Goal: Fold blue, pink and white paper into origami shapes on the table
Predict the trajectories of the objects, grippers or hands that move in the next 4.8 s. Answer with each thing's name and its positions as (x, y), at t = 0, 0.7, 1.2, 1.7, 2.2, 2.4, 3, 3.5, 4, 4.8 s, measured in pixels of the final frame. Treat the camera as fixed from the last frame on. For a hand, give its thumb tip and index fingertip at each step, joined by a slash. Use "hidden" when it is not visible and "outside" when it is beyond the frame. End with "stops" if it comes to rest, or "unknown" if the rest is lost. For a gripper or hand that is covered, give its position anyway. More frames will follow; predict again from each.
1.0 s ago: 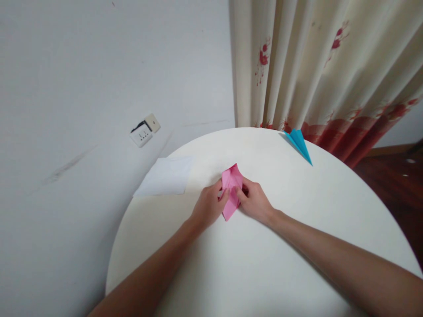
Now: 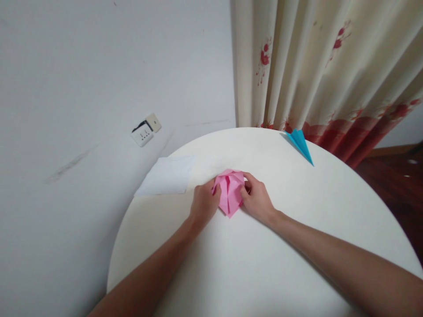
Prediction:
pink origami paper: (229, 191) (235, 182) (239, 188) (233, 195) (230, 187) (231, 185) (229, 177) (225, 187) (227, 192) (232, 191)
left hand: (217, 185)/(220, 190) (228, 188)/(232, 184) (230, 192)/(236, 184) (225, 190)/(226, 192) (216, 187)/(224, 172) (219, 187)/(225, 172) (224, 183)/(220, 171) (222, 179)/(223, 179) (226, 185)/(224, 189) (227, 183)/(222, 170)
right hand: (241, 186)/(234, 176) (238, 186)/(233, 178) (239, 185)/(240, 190) (236, 189)/(239, 196) (243, 185)/(233, 174) (246, 183)/(235, 176) (247, 176)/(246, 161) (233, 190)/(238, 166) (231, 190)/(229, 189) (242, 176)/(240, 182)

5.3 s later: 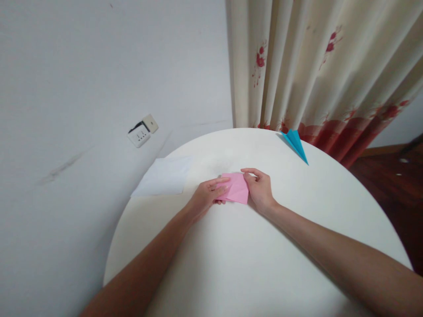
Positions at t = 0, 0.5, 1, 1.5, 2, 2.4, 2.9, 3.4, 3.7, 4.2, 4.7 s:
pink origami paper: (234, 188) (229, 181) (228, 182) (230, 182) (233, 181) (229, 182) (225, 196) (223, 203) (222, 207) (223, 203) (229, 185)
left hand: (229, 187)/(230, 180) (224, 183)/(223, 177) (225, 187)/(223, 177) (224, 184)/(226, 181) (221, 181)/(223, 175) (223, 184)/(218, 170) (226, 189)/(224, 192) (223, 183)/(222, 191) (221, 182)/(221, 186) (221, 180)/(219, 190) (220, 184)/(222, 177)
right hand: (243, 172)/(240, 172) (238, 177)/(236, 173) (239, 177)/(236, 172) (242, 174)/(239, 172) (243, 171)/(240, 170) (238, 177)/(239, 163) (229, 189)/(234, 190) (229, 187)/(234, 195) (227, 191)/(233, 199) (228, 188)/(234, 196) (239, 174)/(238, 173)

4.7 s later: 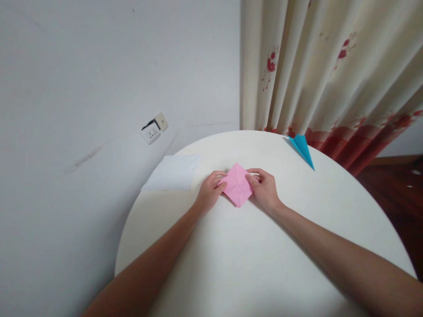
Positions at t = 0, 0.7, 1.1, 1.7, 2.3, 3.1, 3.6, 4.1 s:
pink origami paper: (237, 185) (240, 183) (237, 184) (237, 185) (237, 187) (235, 203) (231, 186) (230, 196)
left hand: (228, 183)/(229, 177) (231, 185)/(232, 178) (227, 180)/(228, 179) (231, 187)/(230, 175) (230, 182)/(230, 184) (241, 198)/(236, 205) (232, 183)/(233, 187) unknown
right hand: (246, 175)/(246, 174) (251, 174)/(247, 175) (247, 175)/(245, 180) (247, 176)/(243, 174) (243, 178)/(245, 178) (241, 182)/(240, 172) (237, 181)/(241, 194) (236, 185)/(242, 197)

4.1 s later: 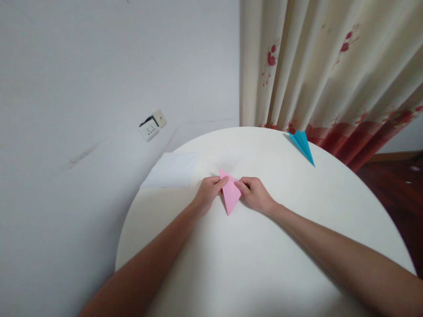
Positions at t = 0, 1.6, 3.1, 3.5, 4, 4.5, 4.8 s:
pink origami paper: (229, 193) (236, 177) (232, 191) (231, 197) (235, 195) (236, 184) (247, 169)
right hand: (235, 182)/(241, 194) (243, 173)/(247, 186) (238, 184)/(245, 194) (235, 189)/(245, 197) (237, 187)/(248, 196) (241, 179)/(248, 191) (253, 169)/(255, 181)

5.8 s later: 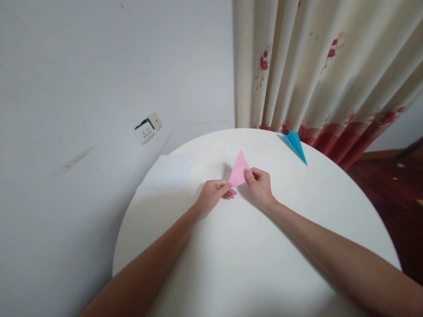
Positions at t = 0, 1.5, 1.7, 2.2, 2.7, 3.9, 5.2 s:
pink origami paper: (239, 170) (231, 183) (231, 182) (232, 185) (229, 181) (228, 186) (224, 187)
left hand: (233, 184)/(235, 191) (229, 179)/(230, 186) (229, 180)/(231, 186) (231, 182)/(234, 182) (228, 183)/(232, 183) (229, 186)/(232, 182) (221, 185)/(225, 171)
right hand: (245, 170)/(248, 181) (236, 177)/(241, 187) (236, 178)/(241, 188) (237, 176)/(237, 181) (232, 182)/(234, 180) (232, 184)/(224, 183) (234, 187)/(222, 174)

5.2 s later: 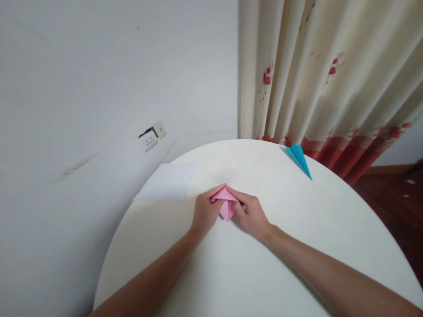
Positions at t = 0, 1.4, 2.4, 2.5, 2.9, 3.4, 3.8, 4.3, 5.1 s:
pink origami paper: (225, 202) (236, 196) (227, 200) (226, 199) (228, 192) (226, 192) (222, 197) (235, 179) (232, 190)
left hand: (222, 199)/(226, 184) (226, 192)/(233, 184) (225, 189)/(226, 190) (223, 187)/(224, 188) (229, 191)/(231, 196) (230, 194)/(226, 202) (219, 182)/(220, 191) (221, 181)/(223, 177) (226, 191)/(224, 181)
right hand: (236, 202)/(224, 188) (243, 193)/(233, 186) (229, 199)/(229, 190) (227, 203)/(226, 200) (230, 195)/(230, 204) (226, 200)/(224, 207) (224, 204)/(225, 213) (232, 186)/(229, 194) (239, 182)/(241, 180)

